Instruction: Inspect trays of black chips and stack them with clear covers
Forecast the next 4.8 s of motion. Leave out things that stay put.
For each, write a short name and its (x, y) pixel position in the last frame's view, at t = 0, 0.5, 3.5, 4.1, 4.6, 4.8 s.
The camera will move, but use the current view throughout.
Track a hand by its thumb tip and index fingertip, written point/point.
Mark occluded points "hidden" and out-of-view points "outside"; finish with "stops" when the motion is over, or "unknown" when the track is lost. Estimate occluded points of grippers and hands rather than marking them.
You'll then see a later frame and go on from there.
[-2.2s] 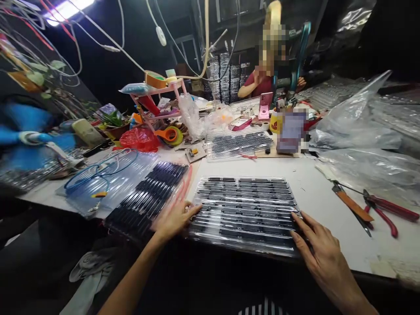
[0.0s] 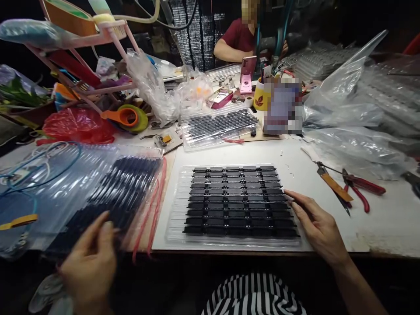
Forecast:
clear tray of black chips: (235, 204) (236, 213) (225, 223) (223, 225) (227, 213) (225, 219)
right hand: (295, 205)/(287, 192) (298, 218)/(290, 203) (278, 214)/(283, 200) (282, 193)/(269, 187) (290, 195)/(271, 190) (290, 195)/(272, 190)

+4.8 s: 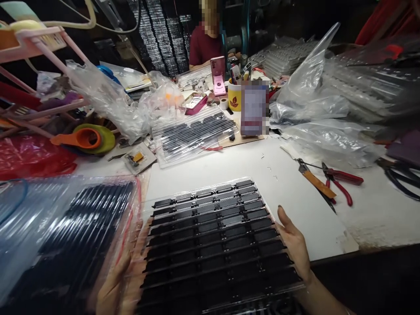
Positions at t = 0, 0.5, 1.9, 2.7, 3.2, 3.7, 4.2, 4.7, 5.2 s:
clear tray of black chips: (211, 243) (214, 243) (208, 241) (212, 239) (207, 234) (209, 240) (211, 234) (210, 232) (208, 231)
right hand: (274, 207)/(256, 201) (270, 221)/(273, 211) (266, 208)/(248, 205) (273, 206)/(248, 205) (262, 210)/(245, 212) (264, 216)/(259, 215) (271, 219)/(262, 212) (266, 218)/(263, 214) (266, 216)/(256, 214)

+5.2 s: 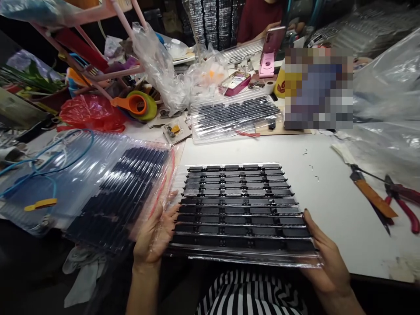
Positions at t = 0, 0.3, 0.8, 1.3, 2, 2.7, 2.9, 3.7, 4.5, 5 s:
clear tray of black chips: (235, 208) (234, 208) (238, 201) (236, 199) (240, 203) (240, 201) (236, 199) (235, 197) (239, 197) (236, 195)
left hand: (165, 205)/(176, 190) (164, 205)/(176, 188) (161, 203)/(169, 187) (166, 206)/(168, 189) (167, 209)/(171, 189) (167, 207)/(173, 190) (169, 209)/(174, 190) (160, 217)/(159, 195) (168, 224)/(175, 217) (166, 225)/(169, 209)
right hand: (302, 211)/(290, 207) (300, 209)/(287, 206) (312, 208)/(300, 195) (310, 208)/(302, 201) (311, 217)/(300, 205) (307, 212)/(295, 200) (307, 212)/(293, 200) (306, 212)/(293, 197) (311, 215)/(303, 202) (308, 211)/(293, 202)

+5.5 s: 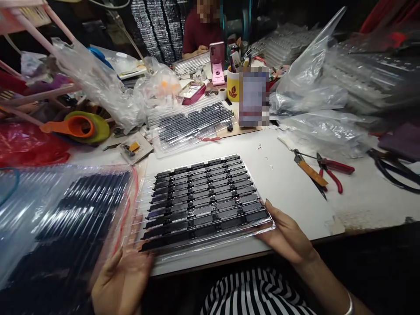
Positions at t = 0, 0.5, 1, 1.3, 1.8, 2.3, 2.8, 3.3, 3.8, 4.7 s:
left hand: (118, 249)/(123, 223) (123, 247)/(124, 222) (121, 244)/(124, 220) (124, 242)/(125, 219) (129, 243)/(132, 217) (131, 242)/(143, 221) (132, 244)/(141, 228) (132, 242)/(141, 225) (127, 240)/(130, 219) (128, 244)/(138, 223)
right hand: (264, 200)/(250, 195) (265, 202)/(251, 190) (265, 202)/(251, 191) (264, 206)/(251, 191) (265, 204)/(252, 190) (268, 204)/(259, 190) (268, 205)/(258, 190) (266, 203)/(254, 196) (269, 208)/(254, 198) (271, 209)/(257, 200)

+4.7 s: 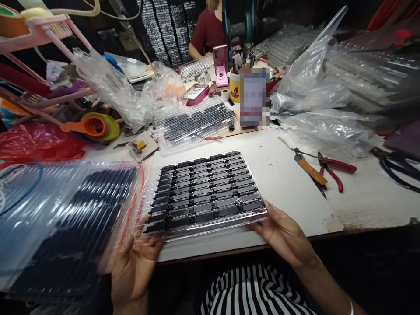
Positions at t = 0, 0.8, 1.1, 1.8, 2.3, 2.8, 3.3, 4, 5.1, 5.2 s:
left hand: (134, 232)/(143, 214) (136, 229)/(142, 223) (137, 230)/(142, 223) (134, 229)/(140, 228) (133, 230)/(143, 217) (127, 227)/(143, 211) (120, 229)/(138, 207) (117, 226)/(134, 207) (105, 226)/(131, 219) (105, 225)/(129, 222)
right hand: (266, 203)/(254, 195) (264, 203)/(248, 203) (264, 203)/(250, 200) (264, 205)/(252, 207) (265, 204)/(252, 208) (267, 205)/(254, 210) (268, 206)/(254, 211) (273, 209)/(256, 213) (277, 204)/(260, 208) (278, 204)/(260, 207)

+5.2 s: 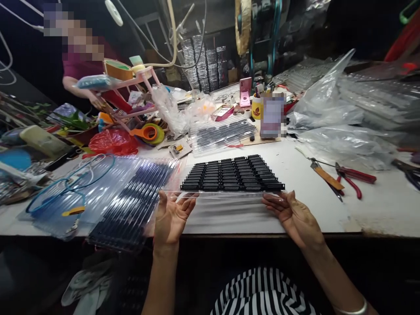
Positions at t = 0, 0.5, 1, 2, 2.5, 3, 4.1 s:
clear tray of black chips: (228, 176) (227, 192) (227, 195) (234, 191) (230, 188) stops
left hand: (164, 190)/(179, 190) (171, 216)/(178, 205) (183, 228)/(182, 218) (240, 164)/(235, 151) unknown
right hand: (291, 190)/(276, 194) (275, 226)/(263, 234) (273, 185)/(272, 188) (216, 279)/(204, 243) (298, 176)/(281, 167) (286, 161)/(274, 153) (266, 181)/(267, 166)

